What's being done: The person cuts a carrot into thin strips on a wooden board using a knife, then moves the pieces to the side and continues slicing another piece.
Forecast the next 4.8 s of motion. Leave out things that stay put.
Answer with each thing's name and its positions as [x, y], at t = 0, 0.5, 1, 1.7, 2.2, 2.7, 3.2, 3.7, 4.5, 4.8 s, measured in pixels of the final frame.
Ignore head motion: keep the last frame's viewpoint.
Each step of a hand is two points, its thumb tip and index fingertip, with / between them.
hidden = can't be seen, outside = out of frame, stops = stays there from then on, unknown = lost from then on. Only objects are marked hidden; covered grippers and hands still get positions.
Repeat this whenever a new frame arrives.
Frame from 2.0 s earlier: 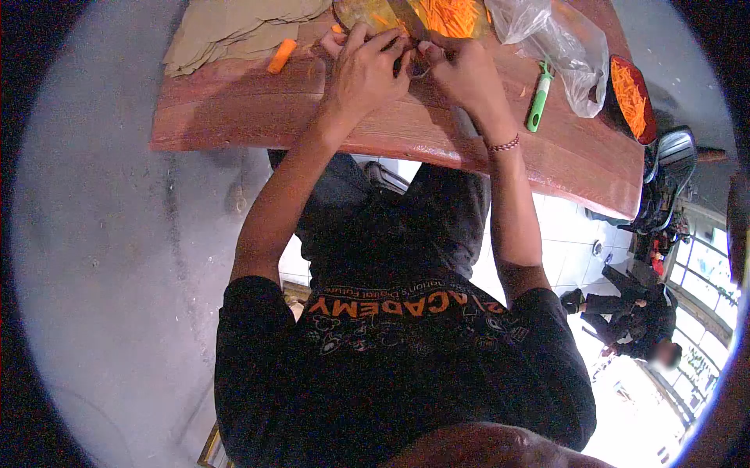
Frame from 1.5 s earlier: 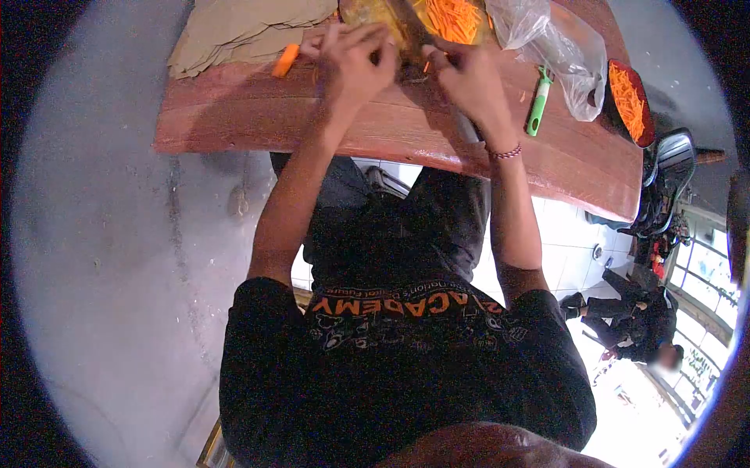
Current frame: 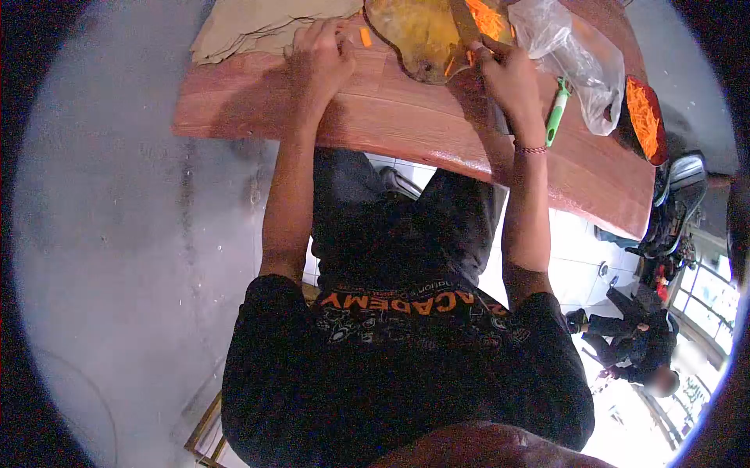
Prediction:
kitchen knife: [466, 26] [461, 44] [450, 25] [449, 31] [460, 38] [454, 24] [439, 18] [425, 23] stops
small carrot piece: [366, 37] [367, 36] [440, 31] [464, 11] outside [407, 23] [411, 24] stops
left hand: [347, 37]/[340, 21] [366, 43]/[366, 23] [434, 41]/[439, 25] [453, 20]/[452, 2] [424, 3]/outside [409, 29]/[402, 12] [412, 34]/[403, 18] [413, 36]/[404, 22] [410, 34]/[402, 19] [415, 37]/[408, 21]
right hand: [473, 46]/[482, 43] [464, 56]/[468, 41] [458, 68]/[470, 71] [459, 76]/[458, 62] [465, 64]/[467, 52] [468, 52]/[475, 51] [453, 51]/[457, 48] [441, 55]/[450, 52] [435, 56]/[439, 50] [439, 59]/[439, 52]

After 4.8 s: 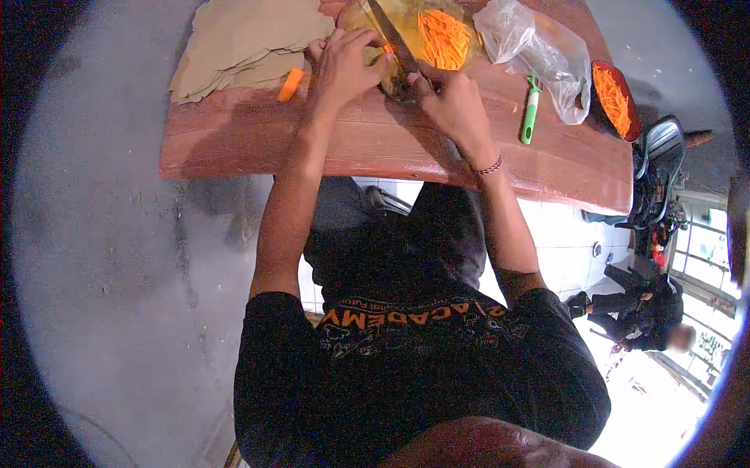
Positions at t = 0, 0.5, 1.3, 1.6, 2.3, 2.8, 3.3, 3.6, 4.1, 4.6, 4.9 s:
kitchen knife: [398, 46] [394, 34] [391, 40] [396, 22] [392, 41] [394, 49] [405, 35] [393, 43] [393, 48] [397, 33] [396, 41]
right hand: [417, 77]/[415, 71] [407, 60]/[414, 60] [404, 73]/[409, 69] [405, 49]/[411, 47] [407, 69]/[409, 63] [406, 72]/[408, 66] [411, 49]/[420, 51] [409, 62]/[410, 60] [398, 69]/[405, 69] [403, 51]/[411, 51] [408, 61]/[409, 55]

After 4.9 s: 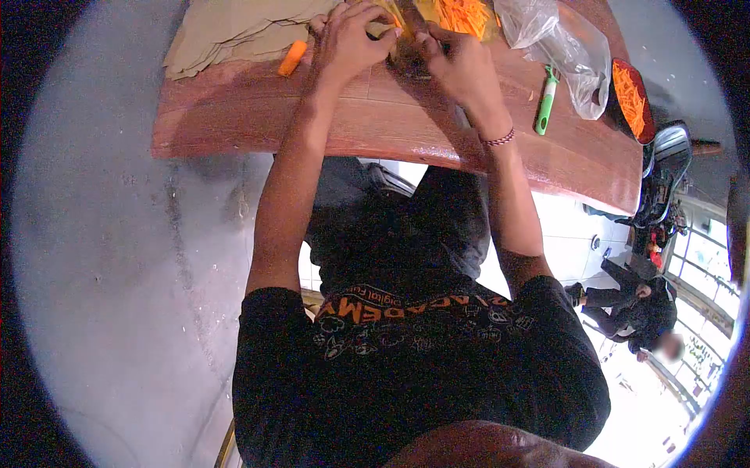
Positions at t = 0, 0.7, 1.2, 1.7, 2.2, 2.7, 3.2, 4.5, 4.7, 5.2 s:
kitchen knife: [411, 15] [405, 21] [408, 18] [437, 6] [442, 8] [473, 30] [449, 19] [464, 15] [468, 15] [479, 18]
long carrot chunk: [292, 58] [292, 58] [292, 58] [292, 58] [291, 57] [312, 29] [383, 26] [396, 9] stops
left hand: [398, 32]/[385, 21] [396, 28]/[388, 20] [397, 31]/[392, 19] [392, 24]/[391, 13] [292, 60]/[282, 51] [320, 34]/[311, 20] [381, 25]/[378, 1] [417, 23]/outside [446, 27]/[454, 1] outside
right hand: [424, 37]/[424, 32] [417, 44]/[418, 38] [414, 42]/[418, 39] [449, 26]/[454, 23] [450, 33]/[456, 33] [472, 51]/[478, 31] [470, 72]/[465, 49] [476, 72]/[472, 43] [475, 71]/[473, 47] [484, 61]/[484, 44]

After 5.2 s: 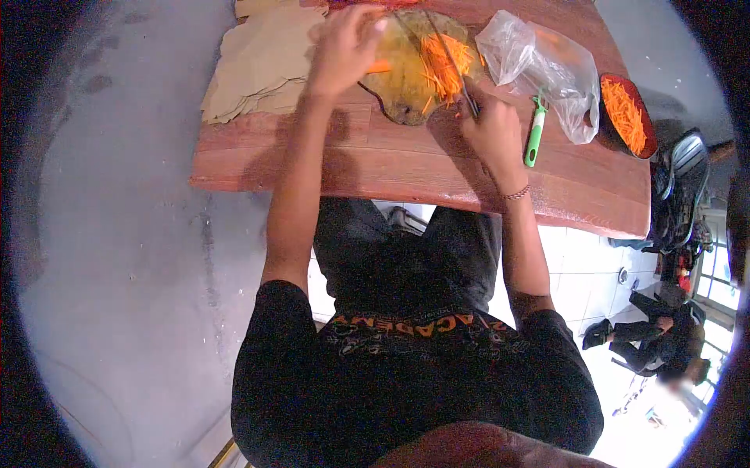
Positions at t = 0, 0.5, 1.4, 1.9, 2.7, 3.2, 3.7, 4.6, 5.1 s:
kitchen knife: [452, 63] [432, 62] [404, 61] [402, 64] [409, 86] [401, 85] [411, 71] [419, 35] [404, 12]
long carrot chunk: [375, 67] [373, 61] [378, 68] [389, 69] [384, 78] [380, 82] [383, 80] [385, 74] [363, 59]
left hand: [390, 29]/[388, 16] [370, 62]/[366, 43] [392, 75]/[378, 59] [395, 77]/[385, 63] [394, 85]/[387, 70] [388, 85]/[383, 73] [391, 83]/[384, 70] [396, 79]/[390, 63] [377, 64]/[368, 52]
right hand: [460, 103]/[462, 86] [451, 102]/[453, 90] [431, 101]/[433, 89] [426, 101]/[432, 87] [423, 116]/[430, 106] [418, 115]/[423, 111] [424, 101]/[432, 102] [413, 58]/[424, 47] [398, 30]/[406, 22]

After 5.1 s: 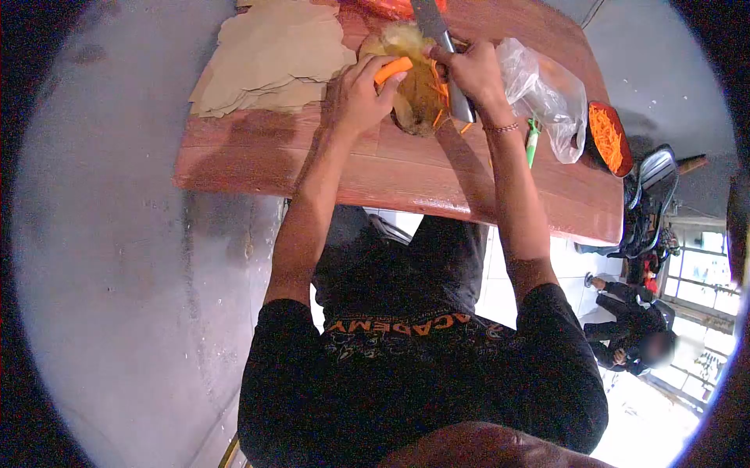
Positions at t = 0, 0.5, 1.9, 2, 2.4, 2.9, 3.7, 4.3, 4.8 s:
kitchen knife: [436, 29] hidden [435, 85] [433, 85] [431, 84] [427, 89] [419, 91] [426, 87] [428, 91]
long carrot chunk: [393, 69] [401, 79] [415, 87] [416, 87] [416, 87] [416, 89] [403, 77] [397, 84] [407, 89]
left hand: [402, 76]/[394, 62] [408, 82]/[399, 66] [418, 94]/[408, 83] [419, 95]/[410, 84] [416, 93]/[407, 82] [417, 92]/[407, 83] [407, 76]/[397, 70] [396, 92]/[393, 67] [404, 102]/[398, 79]
right hand: [429, 46]/[433, 39] outside [452, 120]/[457, 114] [451, 124]/[455, 115] [446, 120]/[450, 121] [439, 131]/[444, 123] [430, 135]/[439, 131] [438, 109]/[442, 111] [437, 125]/[444, 120]

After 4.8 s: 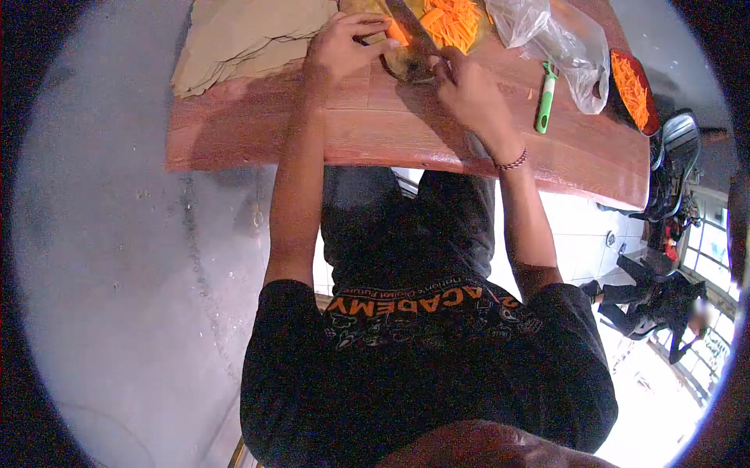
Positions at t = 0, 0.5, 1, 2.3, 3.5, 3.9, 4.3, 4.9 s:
kitchen knife: [417, 30] [414, 35] [414, 19] [415, 15] [408, 30] [408, 31] [397, 29] [408, 31]
right hand: [432, 68]/[441, 62] [427, 76]/[436, 67] [426, 48]/[438, 44] [416, 31]/[429, 32] [424, 65]/[436, 64] [421, 64]/[432, 59] [398, 60]/[423, 65] [421, 71]/[435, 65]

